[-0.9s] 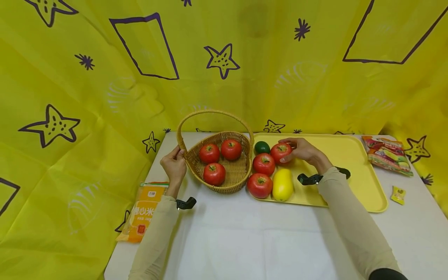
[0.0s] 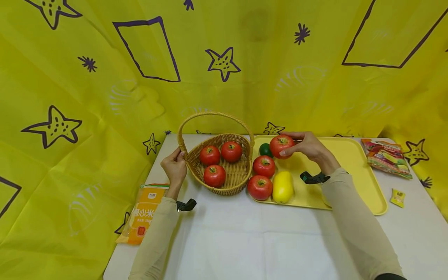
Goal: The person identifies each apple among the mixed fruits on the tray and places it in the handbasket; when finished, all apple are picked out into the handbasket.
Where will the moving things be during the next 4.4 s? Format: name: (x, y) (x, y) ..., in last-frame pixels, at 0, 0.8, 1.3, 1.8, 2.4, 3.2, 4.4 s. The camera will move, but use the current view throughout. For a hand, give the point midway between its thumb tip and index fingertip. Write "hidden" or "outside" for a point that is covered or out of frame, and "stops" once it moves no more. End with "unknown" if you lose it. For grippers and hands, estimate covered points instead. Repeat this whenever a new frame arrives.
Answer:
red apple: (281, 146) (269, 149) (258, 156) (247, 161) (236, 168) (234, 170) (234, 173)
right hand: (285, 143) (273, 146) (261, 152) (250, 159) (238, 165) (235, 168) (233, 172)

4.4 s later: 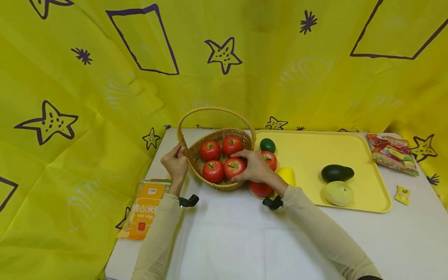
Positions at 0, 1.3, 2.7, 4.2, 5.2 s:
red apple: (269, 161) (269, 161) (266, 163) (275, 163) (282, 157)
right hand: (234, 168) (236, 167) (269, 159) (278, 162) (283, 155)

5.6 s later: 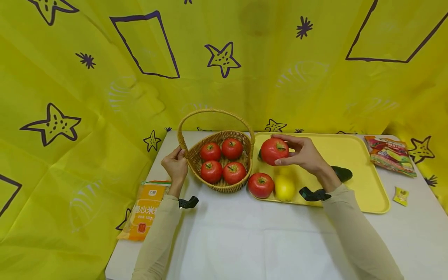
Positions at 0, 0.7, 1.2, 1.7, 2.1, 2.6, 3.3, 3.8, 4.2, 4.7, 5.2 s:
red apple: (274, 152) (248, 155) (225, 159) (211, 154) (205, 155) (201, 152) (197, 154) (198, 155) stops
right hand: (278, 149) (252, 153) (226, 157) (213, 153) (205, 153) (201, 150) (197, 152) (198, 152) (199, 155) (202, 155) (223, 161)

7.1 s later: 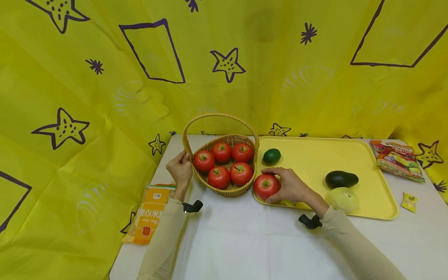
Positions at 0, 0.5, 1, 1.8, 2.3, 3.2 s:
red apple: (267, 187) (268, 178) (261, 168) (240, 159) (228, 157) (222, 154)
right hand: (267, 187) (269, 180) (263, 169) (243, 159) (231, 158) (225, 155)

